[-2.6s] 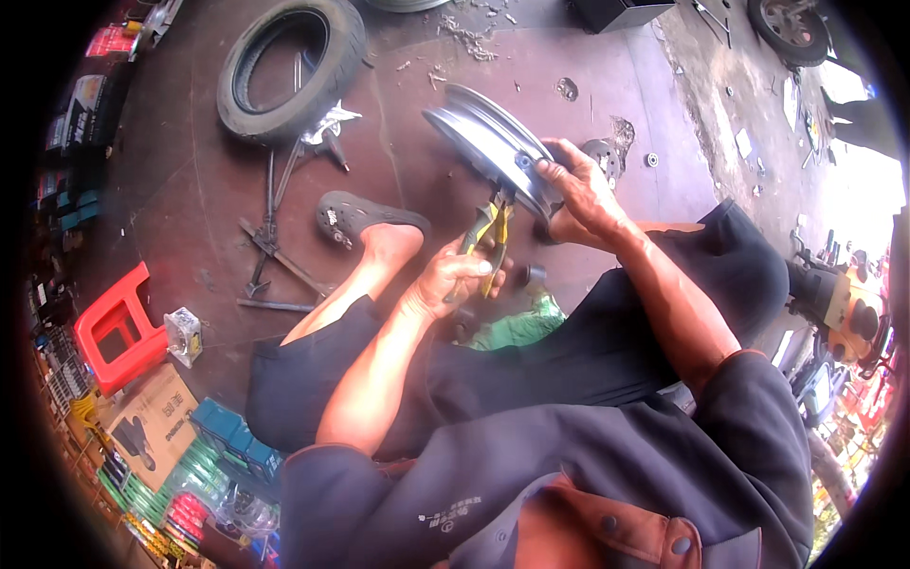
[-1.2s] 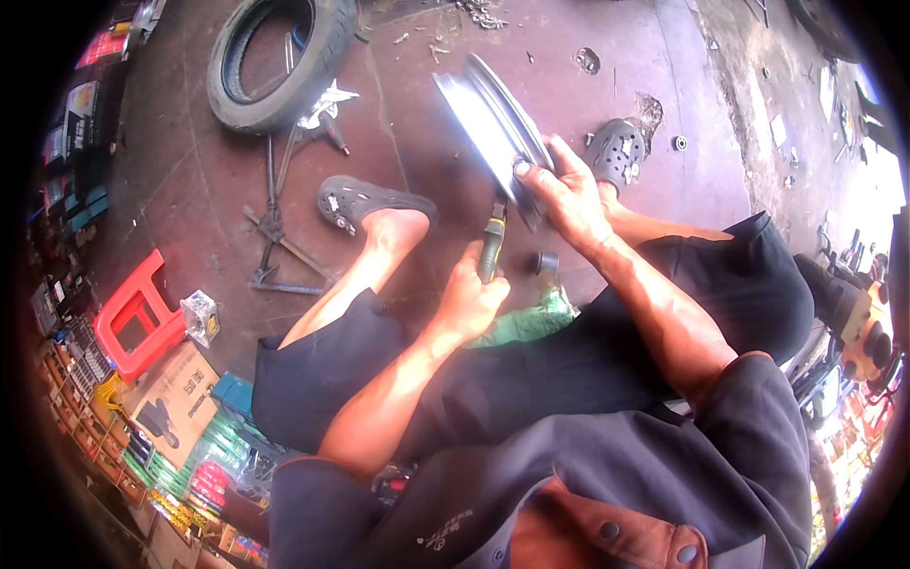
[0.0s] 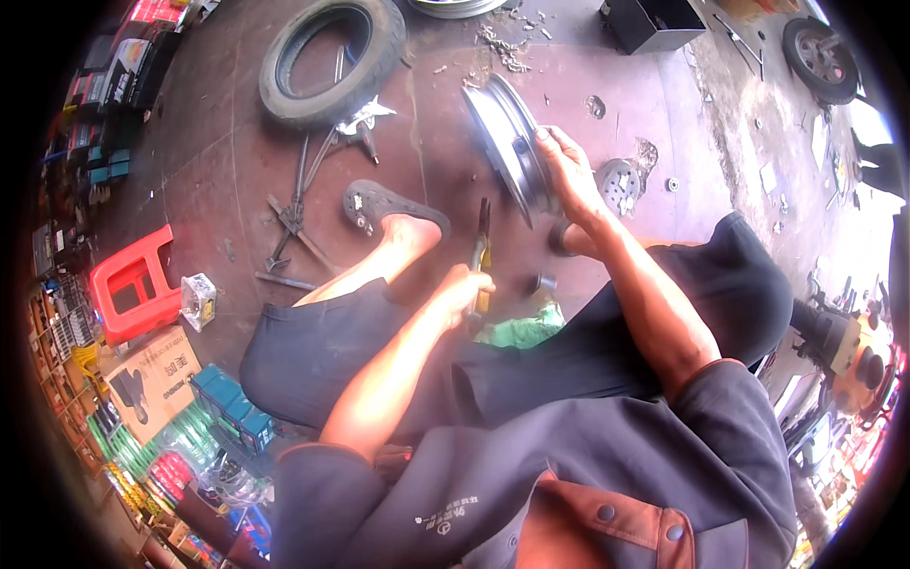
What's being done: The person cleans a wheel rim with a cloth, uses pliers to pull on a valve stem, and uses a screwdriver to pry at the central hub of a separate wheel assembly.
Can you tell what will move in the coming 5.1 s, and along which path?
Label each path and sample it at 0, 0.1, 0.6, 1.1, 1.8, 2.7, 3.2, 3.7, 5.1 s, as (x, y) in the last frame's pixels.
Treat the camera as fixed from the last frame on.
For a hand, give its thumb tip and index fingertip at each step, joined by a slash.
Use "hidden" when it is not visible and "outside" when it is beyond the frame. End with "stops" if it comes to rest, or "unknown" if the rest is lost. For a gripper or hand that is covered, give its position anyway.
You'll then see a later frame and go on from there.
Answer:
silver five-spoke wheel rim: (508, 145) (508, 145) (490, 151) (460, 152) (448, 156) (460, 170) (472, 178) (476, 173) (424, 149)
yellow-handled pliers: (482, 253) (480, 253) (465, 272) (465, 272) (465, 272) (465, 272) (465, 272) (465, 272) (457, 249)
left hand: (493, 281)/(492, 271) (494, 277)/(481, 260) (459, 163)/(460, 148) (391, 158)/(391, 147) (375, 176)/(384, 161) (418, 181)/(387, 194) (427, 203)/(429, 202) (428, 203)/(429, 198) (460, 267)/(441, 256)
right hand: (540, 128)/(525, 137) (540, 125)/(527, 135) (490, 142)/(486, 140) (461, 155)/(459, 141) (412, 152)/(408, 143) (479, 133)/(505, 107) (536, 179)/(540, 177) (536, 173)/(541, 169) (724, 172)/(727, 159)

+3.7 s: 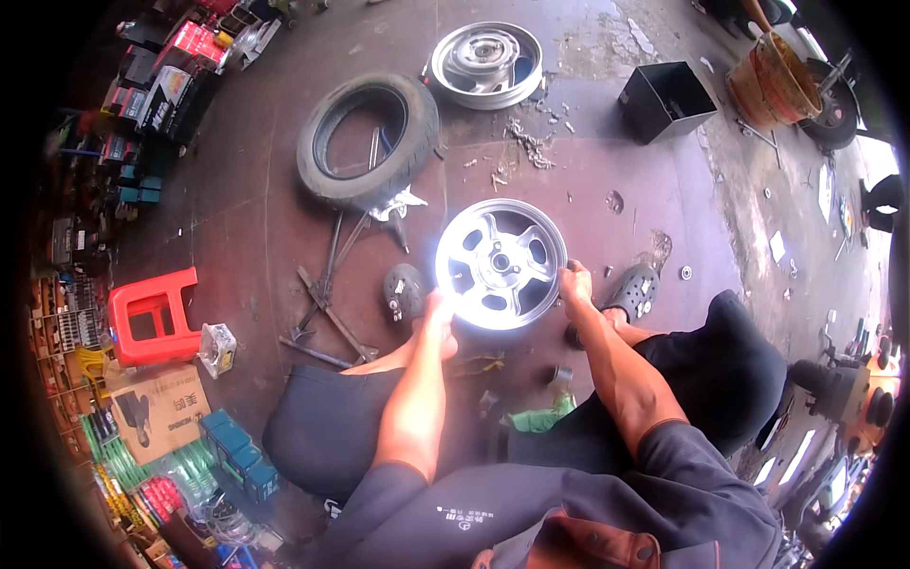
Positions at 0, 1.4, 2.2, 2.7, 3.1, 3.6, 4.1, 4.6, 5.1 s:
silver five-spoke wheel rim: (502, 263) (454, 241) stops
yellow-handled pliers: (481, 364) (483, 341) (380, 302) (378, 316) (376, 324) stops
wheel rim with brake disc: (486, 64) (486, 64) (486, 64) (486, 64) (494, 60) (521, 86) (573, 181) (573, 224) (575, 221)
large black-handled screwdriver: hidden hidden hidden hidden hidden hidden (358, 278) (428, 224) (556, 232)
left hand: (454, 288)/(454, 282) (484, 358)/(466, 345) (442, 332)/(411, 334) (395, 242)/(376, 230) (398, 236)/(382, 236) (378, 253)/(360, 260) (359, 262)/(363, 263) (455, 251)/(438, 221) (565, 244)/(557, 232)
right hand: (559, 263)/(564, 259) (737, 256)/(740, 242) (579, 245)/(581, 238) (520, 243)/(519, 243) (496, 105)/(491, 90) (551, 110)/(545, 110) (603, 247)/(589, 235) (583, 300)/(575, 285) (592, 249)/(606, 217)

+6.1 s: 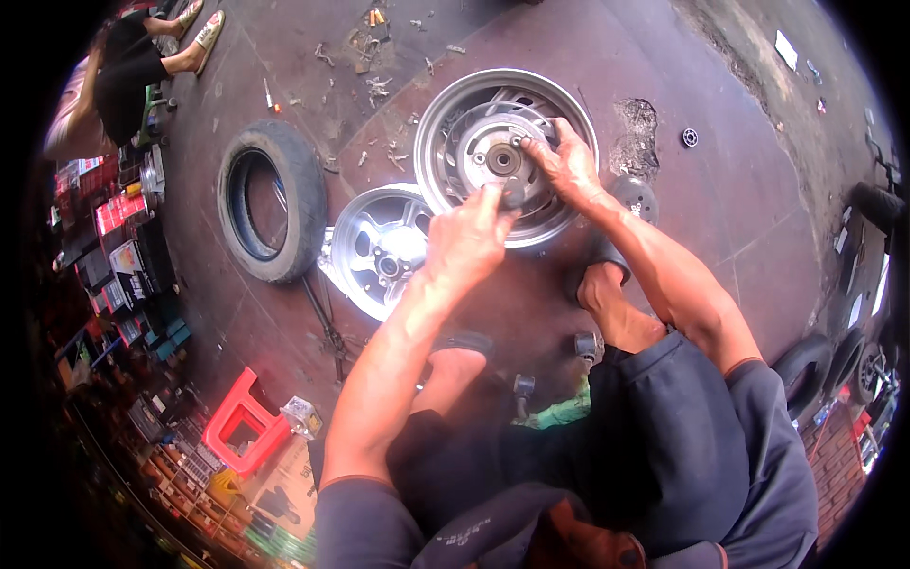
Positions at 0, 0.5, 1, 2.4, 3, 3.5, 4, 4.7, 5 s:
large black-handled screwdriver: (506, 198) (516, 197) (453, 237) (557, 162) (544, 147) (487, 108) (505, 121) (501, 105) (438, 146)
left hand: (513, 207)/(501, 184) (524, 209)/(507, 184) (387, 192)/(397, 184) (596, 173)/(589, 159) (543, 169)/(529, 171) (510, 118)/(508, 136) (528, 113)/(525, 112) (521, 103)/(522, 103) (446, 134)/(451, 141)
right hand: (525, 138)/(545, 123) (531, 129)/(546, 124) (515, 133)/(537, 126) (569, 155)/(564, 154) (555, 156)/(554, 149) (554, 157)/(552, 149) (556, 156)/(555, 149) (543, 128)/(539, 132) (535, 142)/(541, 136)

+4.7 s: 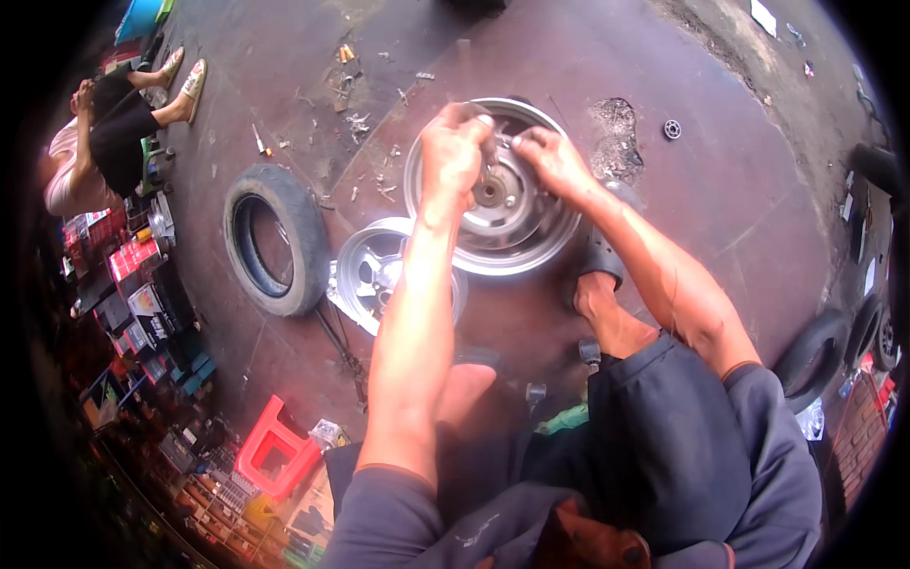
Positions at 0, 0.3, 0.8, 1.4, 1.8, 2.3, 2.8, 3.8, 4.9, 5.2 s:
large black-handled screwdriver: (469, 121) (414, 169) (435, 214) (443, 229) (440, 208) (448, 238) (484, 230) (500, 223) (464, 229) (486, 228)
left hand: (488, 115)/(490, 115) (420, 157)/(427, 162) (407, 219)/(435, 224) (383, 196)/(391, 202) (374, 179)/(373, 181) (379, 213)/(384, 204) (454, 250)/(470, 260) (538, 280)/(532, 275) (432, 279)/(408, 251) (477, 320)/(489, 283)
right hand: (518, 137)/(518, 140) (511, 152)/(520, 143) (486, 145)/(512, 118) (504, 158)/(532, 146) (488, 138)/(514, 128) (493, 158)/(516, 135) (506, 138)/(537, 131) (523, 127)/(519, 136) stops

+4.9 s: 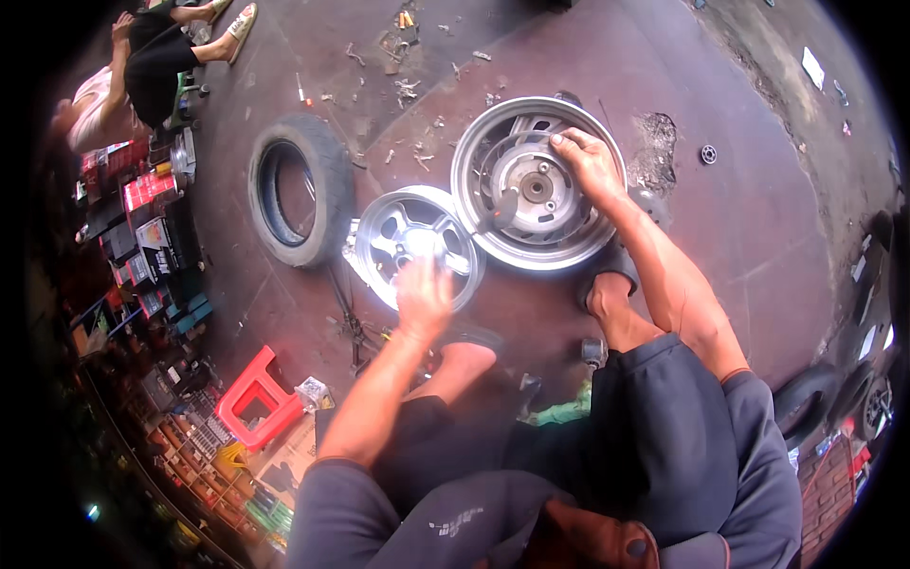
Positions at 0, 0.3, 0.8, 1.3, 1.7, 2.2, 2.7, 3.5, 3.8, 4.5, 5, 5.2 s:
large black-handled screwdriver: (485, 225) (507, 227) (516, 244) (526, 204) (472, 179) (507, 249) (536, 201) (499, 228) (489, 243) (529, 233) (534, 229) (530, 224)
left hand: (446, 268)/(427, 237) (483, 314)/(502, 281) (500, 310)/(516, 296) (611, 185)/(602, 170) (432, 101)/(434, 87) (519, 317)/(514, 286) (621, 188)/(622, 169) (465, 295)/(452, 272) (580, 324)/(590, 299) (579, 266)/(541, 239) (623, 230)/(616, 210) (568, 289)/(582, 259)
right hand: (555, 136)/(548, 140) (554, 136)/(549, 142) (555, 138)/(552, 145) (574, 153)/(564, 136) (553, 141)/(546, 146) (552, 139)/(546, 144) (560, 150)/(561, 141) (558, 139)/(550, 143) (554, 141)/(551, 143) (553, 141)/(548, 145) (565, 138)/(560, 148) (565, 142)/(561, 150)

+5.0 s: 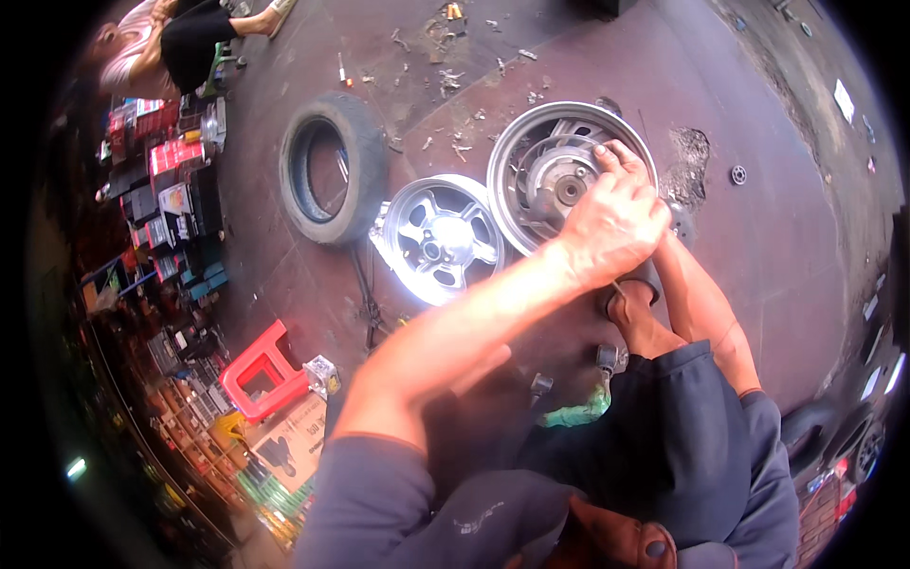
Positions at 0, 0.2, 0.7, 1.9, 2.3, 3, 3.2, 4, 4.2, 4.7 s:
large black-handled screwdriver: (572, 228) (567, 223) (598, 244) (504, 177) (503, 179) (580, 211) (584, 176) (561, 231) (563, 207) (511, 187)
left hand: (657, 240)/(652, 220) (596, 292)/(614, 264) (567, 215)/(563, 205) (486, 187)/(494, 149) (495, 189)/(487, 163) (653, 265)/(646, 243) (684, 176)/(657, 159) (594, 319)/(578, 290) (657, 275)/(647, 237) (505, 151)/(488, 149)
right hand: (608, 144)/(602, 153) (608, 148)/(602, 156) (604, 145)/(599, 153) (588, 181)/(587, 155) (563, 201)/(560, 179) (565, 203)/(553, 174) (564, 210)/(562, 174) (570, 201)/(561, 174) stops

